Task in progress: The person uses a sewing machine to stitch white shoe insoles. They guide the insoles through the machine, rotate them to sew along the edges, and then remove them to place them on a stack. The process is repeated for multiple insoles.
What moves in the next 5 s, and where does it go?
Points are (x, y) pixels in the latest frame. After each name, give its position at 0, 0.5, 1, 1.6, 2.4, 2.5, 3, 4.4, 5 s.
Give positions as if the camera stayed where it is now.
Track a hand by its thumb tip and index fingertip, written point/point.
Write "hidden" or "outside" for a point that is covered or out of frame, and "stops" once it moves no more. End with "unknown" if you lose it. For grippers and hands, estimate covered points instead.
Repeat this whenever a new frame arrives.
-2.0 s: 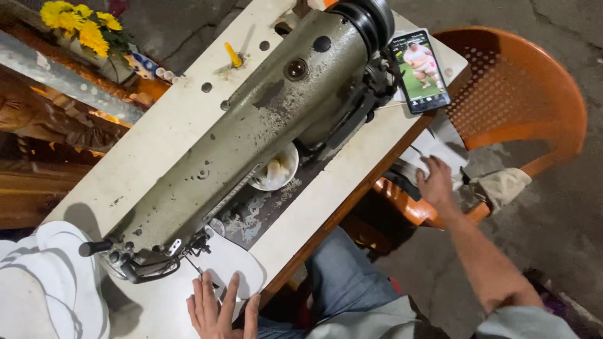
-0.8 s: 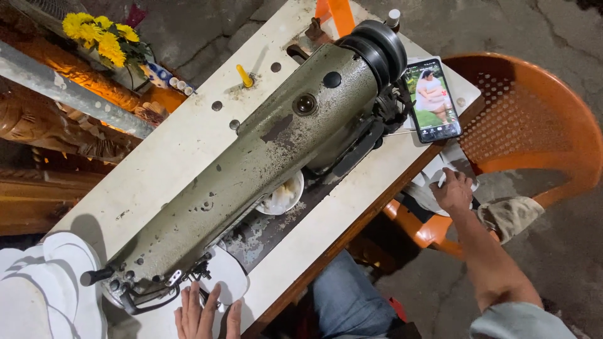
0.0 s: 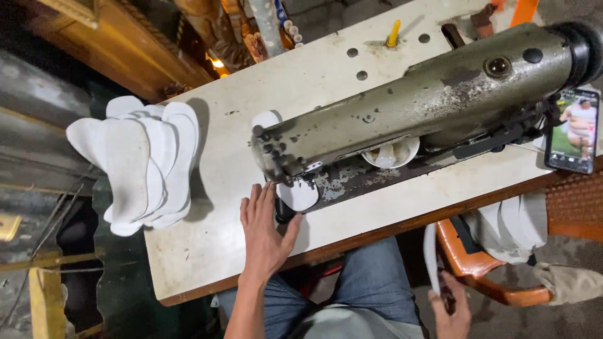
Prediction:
white shoe insole: (296, 192) (245, 168) (249, 145) (249, 145) (249, 145) (249, 145) (249, 145) (279, 114) (245, 120)
white shoe insole: (432, 259) (420, 295) (331, 267) (308, 250) (301, 243) (302, 243) (306, 241) (304, 232) (298, 225)
left hand: (300, 215)/(273, 185) (292, 204)/(260, 174) (289, 200)/(264, 169) (289, 207)/(276, 185) (291, 205)/(275, 180) (292, 206)/(271, 176) (294, 204)/(276, 178) (267, 138)/(261, 119) (250, 150)/(247, 135)
right hand: (433, 293)/(445, 275) (445, 319)/(435, 304) (349, 290)/(334, 277) (327, 269)/(313, 260) (314, 263)/(299, 260) (313, 262)/(299, 258) (325, 264)/(320, 232) (314, 240)/(309, 214) (311, 240)/(303, 218)

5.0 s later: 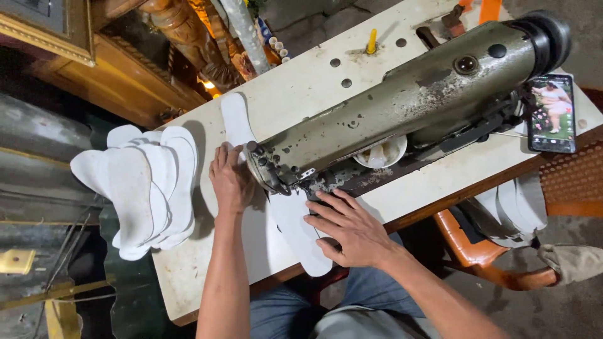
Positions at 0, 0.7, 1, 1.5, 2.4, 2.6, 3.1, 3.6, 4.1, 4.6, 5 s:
white shoe insole: (240, 135) (245, 204) (261, 230) (153, 192) (145, 209) stops
white shoe insole: (300, 229) (295, 219) (294, 220) (291, 215) (296, 215) (293, 209) (288, 203) (285, 197) (280, 185) (277, 175) (275, 170)
left hand: (247, 162)/(244, 149) (252, 238)/(234, 224) (282, 273)/(250, 254) (137, 242)/(118, 239) (311, 239)/(283, 201) (310, 236)/(280, 198) (307, 231)/(277, 193) (304, 224)/(274, 190) (299, 217)/(272, 182) (295, 210)/(271, 177) (292, 206)/(271, 173)
right hand: (314, 242)/(304, 221) (322, 237)/(307, 222) (314, 239)/(303, 220) (312, 238)/(303, 219) (312, 230)/(304, 218) (313, 226)/(305, 215) (313, 225)/(306, 213) (313, 225)/(306, 212) (314, 223)/(302, 208) stops

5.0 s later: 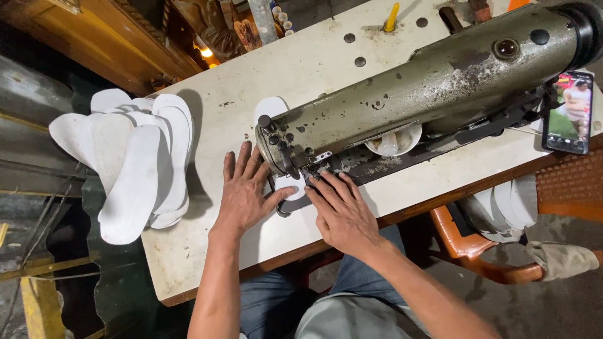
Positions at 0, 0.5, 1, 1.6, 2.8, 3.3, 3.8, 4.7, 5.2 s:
white shoe insole: (281, 151) (281, 144) (276, 139) (266, 144) (255, 193) (279, 219) (302, 222) (296, 207) (295, 198)
left hand: (297, 190)/(274, 154) (293, 184)/(278, 150) (284, 177)/(273, 152) (275, 185)/(260, 171) (272, 221)/(263, 202) (298, 253)/(283, 229) (318, 273)/(305, 250) (302, 257)/(296, 233) (298, 246)/(294, 227)

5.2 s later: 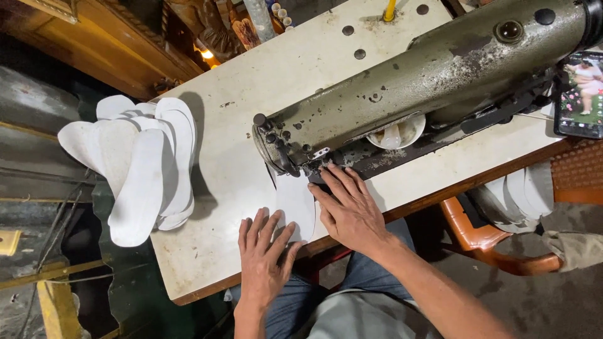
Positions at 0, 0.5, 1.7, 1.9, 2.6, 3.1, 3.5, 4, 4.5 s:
white shoe insole: (294, 195) (292, 187) (282, 174) (276, 164) (270, 156) (266, 153) (260, 152) (254, 157) (250, 177)
left hand: (300, 243)/(294, 224) (302, 230)/(295, 206) (302, 200)/(280, 171) (296, 190)/(281, 160) (291, 179)/(277, 147) (284, 174)/(270, 144) (279, 172)/(266, 145) (273, 176)/(258, 154) (272, 203)/(259, 182)

